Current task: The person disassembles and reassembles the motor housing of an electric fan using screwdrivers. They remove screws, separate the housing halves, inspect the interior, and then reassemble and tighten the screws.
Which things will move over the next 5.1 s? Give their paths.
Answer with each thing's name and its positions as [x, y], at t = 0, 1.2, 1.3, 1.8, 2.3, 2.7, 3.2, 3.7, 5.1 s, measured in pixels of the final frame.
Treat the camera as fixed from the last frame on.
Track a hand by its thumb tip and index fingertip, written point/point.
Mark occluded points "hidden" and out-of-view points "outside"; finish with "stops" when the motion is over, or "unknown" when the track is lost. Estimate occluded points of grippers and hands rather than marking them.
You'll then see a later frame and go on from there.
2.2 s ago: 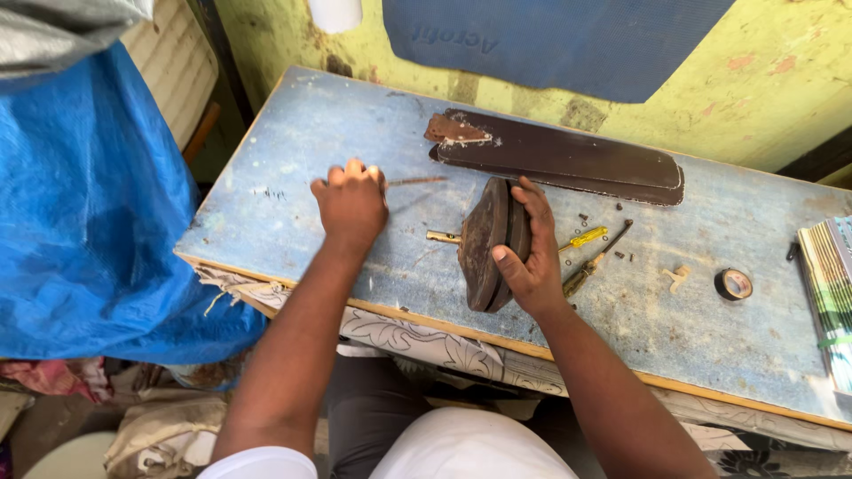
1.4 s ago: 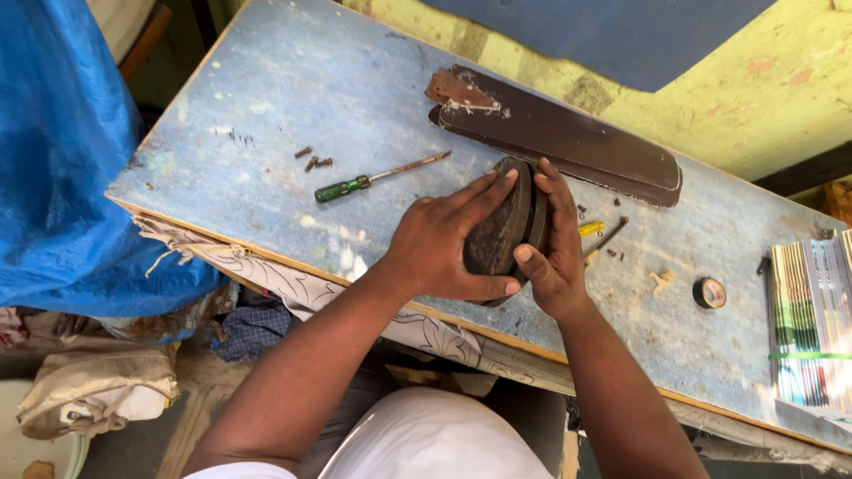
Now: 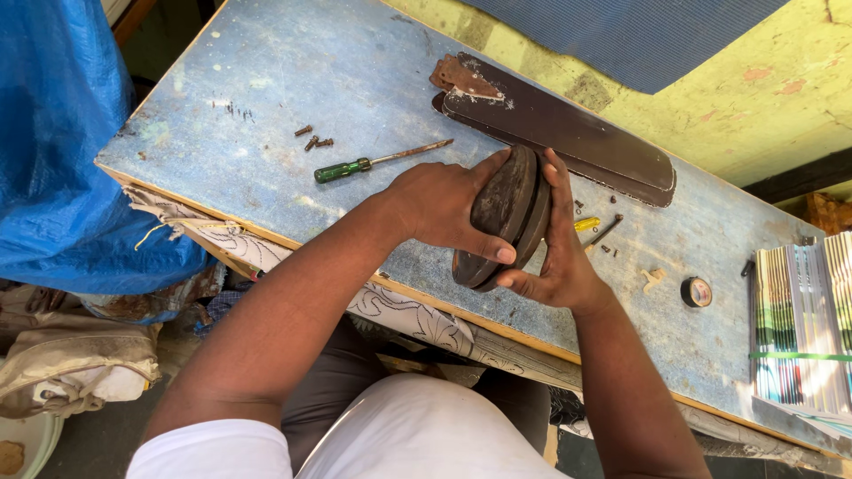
round brown fan motor housing: [506, 218] [509, 222] [506, 216] [507, 223] [498, 239] [512, 209] [509, 205] [508, 212] [512, 217]
long dark-handled screwdriver: [588, 245] [588, 245] [588, 245] [588, 245] [588, 245] [588, 245] [587, 248] [789, 204] [675, 163]
left hand: [509, 269]/[497, 148] [539, 210]/[505, 185] [537, 193]/[490, 202] [549, 191]/[500, 205] [538, 181]/[499, 210] [503, 181]/[494, 163] [497, 177]/[481, 164] [498, 185]/[484, 173] [508, 181]/[473, 176]
right hand: [502, 289]/[551, 164] [496, 284]/[560, 162] [474, 297]/[562, 180] [544, 262]/[555, 151] [483, 314]/[555, 185] [521, 250]/[562, 135] [571, 298]/[556, 268] outside [838, 176]/[764, 136]

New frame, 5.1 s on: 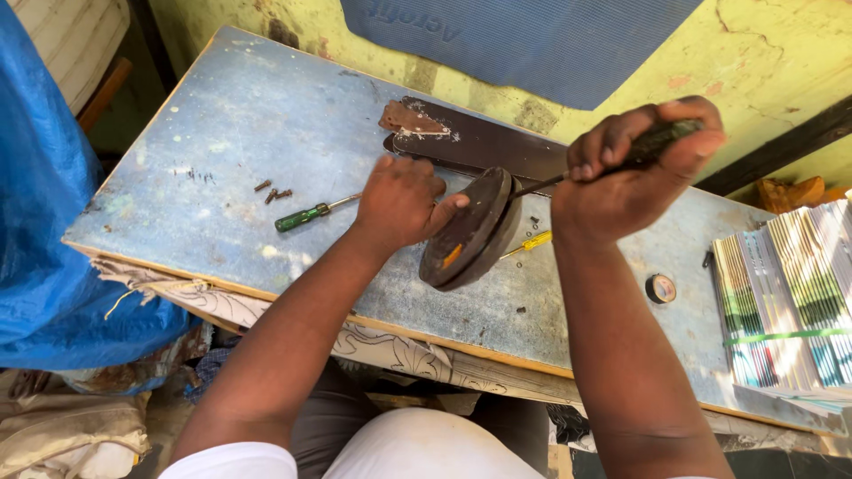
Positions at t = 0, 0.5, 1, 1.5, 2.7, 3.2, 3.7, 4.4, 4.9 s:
round brown fan motor housing: [473, 230] [487, 223] [492, 229] [500, 228] [497, 220] [488, 208] [487, 207] [474, 199] [471, 206]
long dark-handled screwdriver: [599, 165] [571, 161] [539, 191] [634, 196] [613, 199] [616, 201] [603, 192] [568, 139] [534, 132]
left hand: [464, 198]/[434, 197] [501, 268]/[479, 195] [513, 267]/[492, 196] [516, 273]/[502, 200] [514, 260]/[496, 195] [489, 215]/[488, 190] [488, 203]/[486, 186] [478, 203]/[468, 173] [491, 248]/[443, 156]
right hand: [714, 159]/[658, 134] [684, 94]/[632, 103] [640, 150]/[589, 148] [769, 202]/[719, 148] [746, 213]/[691, 169] [767, 218]/[696, 173] [737, 214]/[679, 157] [681, 127]/[621, 91] [646, 109]/[574, 91]

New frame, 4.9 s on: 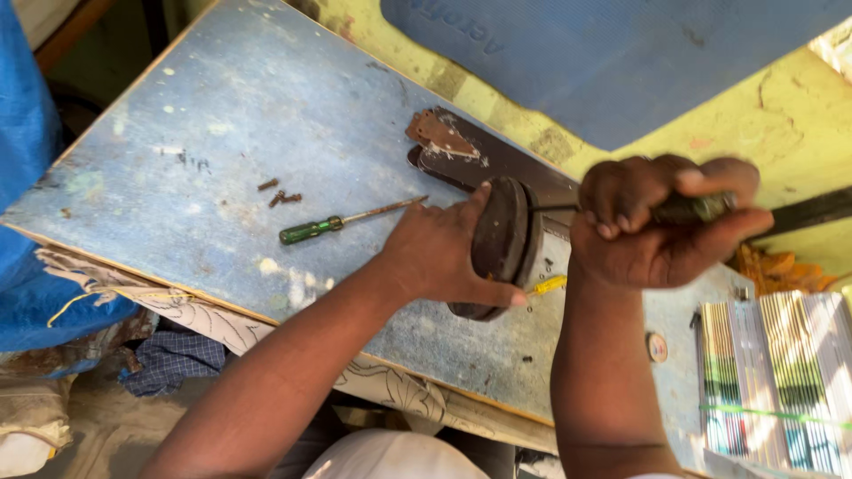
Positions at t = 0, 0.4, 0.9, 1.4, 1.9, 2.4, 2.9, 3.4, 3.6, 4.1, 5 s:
round brown fan motor housing: [499, 249] [497, 244] [485, 242] [497, 255] [484, 255] [488, 257] [488, 257] [491, 270] [494, 265] [508, 271] [495, 258]
long dark-handled screwdriver: [612, 208] [591, 126] [521, 106] [668, 200] [645, 253] [594, 223] [618, 216] [534, 200] [573, 207] [649, 276] [670, 323]
left hand: [516, 306]/[474, 181] [506, 317]/[471, 178] [493, 318]/[463, 175] [507, 323]/[485, 183] [491, 317]/[468, 183] [490, 327]/[476, 187] [492, 326]/[474, 188] [494, 328]/[485, 194] [495, 329]/[488, 192] [502, 338]/[508, 200] [489, 321]/[500, 186]
right hand: [764, 228]/[685, 184] [731, 54]/[630, 58] [560, 6]/[509, 43] [844, 204]/[744, 165] [826, 284]/[754, 228] [752, 217]/[638, 185] [765, 222]/[674, 180] [629, 176]/[551, 151] [624, 181]/[554, 162] [738, 271]/[656, 254] [821, 384]/[728, 316]

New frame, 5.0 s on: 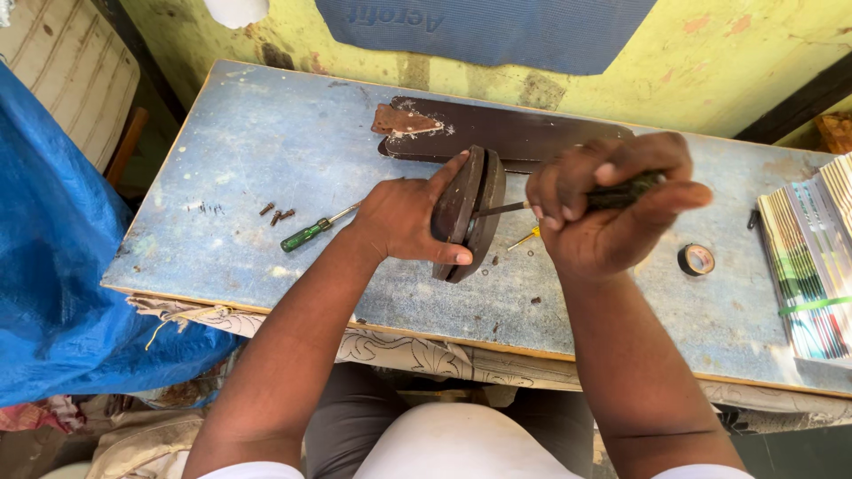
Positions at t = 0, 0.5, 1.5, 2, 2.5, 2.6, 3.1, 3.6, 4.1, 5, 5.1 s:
long dark-handled screwdriver: [556, 200] [504, 235] [540, 158] [532, 147] [531, 146] [531, 145] [527, 137] [492, 143] [466, 99] [435, 101] [435, 98]
right hand: [705, 203]/[609, 175] [605, 259]/[524, 219] [670, 118]/[586, 127] [663, 97]/[566, 114] [675, 98]/[577, 115] [675, 98]/[578, 110] [679, 67]/[573, 92] [593, 74]/[514, 101] outside/[495, 55] outside/[449, 56] outside/[443, 55]

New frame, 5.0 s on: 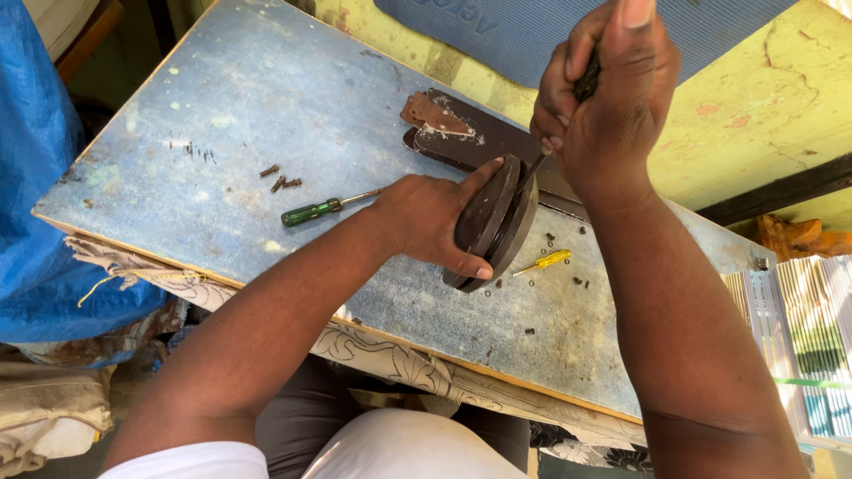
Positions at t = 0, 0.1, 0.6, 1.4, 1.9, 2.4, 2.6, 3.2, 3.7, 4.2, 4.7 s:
round brown fan motor housing: [495, 222] [495, 221] [494, 216] [505, 226] [499, 230] [490, 222] [486, 223] [485, 222] [495, 231] [504, 223] [513, 214]
green-handled screwdriver: [350, 201] [350, 201] [350, 201] [350, 201] [358, 203] [406, 334] [403, 328] [405, 336] [397, 331] [388, 312] [385, 291]
long dark-handled screwdriver: [566, 120] [565, 117] [548, 112] [601, 134] [596, 134] [596, 120] [599, 119] [613, 132] [651, 149] [670, 146] [691, 151]
left hand: [487, 287]/[491, 157] [487, 287]/[489, 157] [489, 277]/[484, 151] [426, 207]/[414, 159] [378, 195]/[376, 184] [432, 328]/[428, 311] [428, 320]/[419, 308] [438, 312]/[434, 308] [438, 308]/[436, 299] [438, 295]/[441, 286] [437, 282]/[437, 276]
right hand: [660, 12]/[589, 76] [651, 3]/[582, 73] [621, 8]/[567, 73] [726, 51]/[633, 92] [724, 50]/[633, 89] [717, 29]/[645, 79] [736, 45]/[646, 84] [768, 65]/[672, 86] [829, 83]/[721, 112] [836, 89]/[737, 119] outside/[762, 131]

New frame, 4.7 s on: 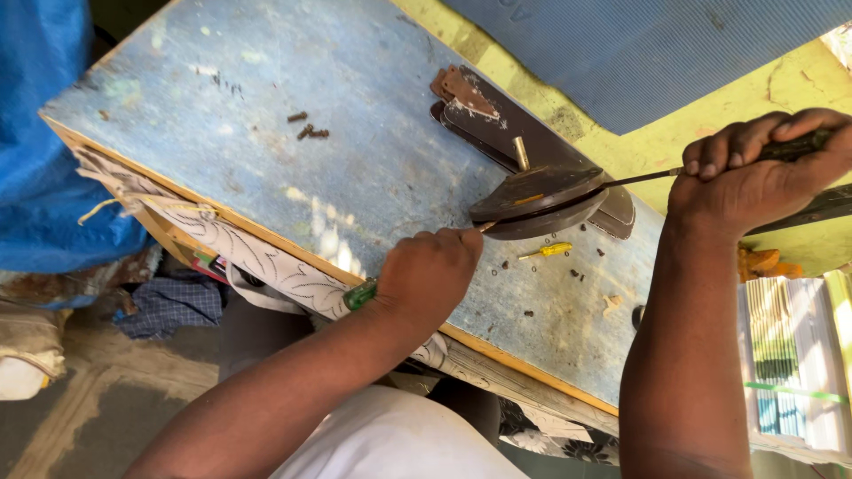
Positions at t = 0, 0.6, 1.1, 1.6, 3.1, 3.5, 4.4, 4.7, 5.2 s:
round brown fan motor housing: [539, 202] [539, 203] [542, 206] [542, 208] [533, 200] [532, 201] [545, 219] [546, 224] [552, 239]
green-handled screwdriver: [419, 261] [423, 268] [422, 251] [425, 259] [405, 258] [407, 240] [425, 228] [424, 231] [427, 262]
long dark-handled screwdriver: [706, 166] [706, 173] [702, 169] [706, 167] [673, 122] [674, 127] [697, 160] [707, 180] [707, 265]
left hand: [454, 261]/[455, 254] [455, 264]/[454, 261] [454, 259]/[460, 250] [453, 261]/[457, 252] [434, 259]/[438, 253] [444, 255]/[442, 254] [448, 254]/[453, 251] [448, 259]/[451, 253] [445, 270]/[464, 252]
right hand: outside/[772, 157] [840, 162]/[777, 159] [846, 151]/[767, 155] outside/[783, 143] [833, 43]/[739, 89] [827, 50]/[738, 97] outside/[768, 134] [849, 150]/[779, 160] [846, 290]/[775, 272]

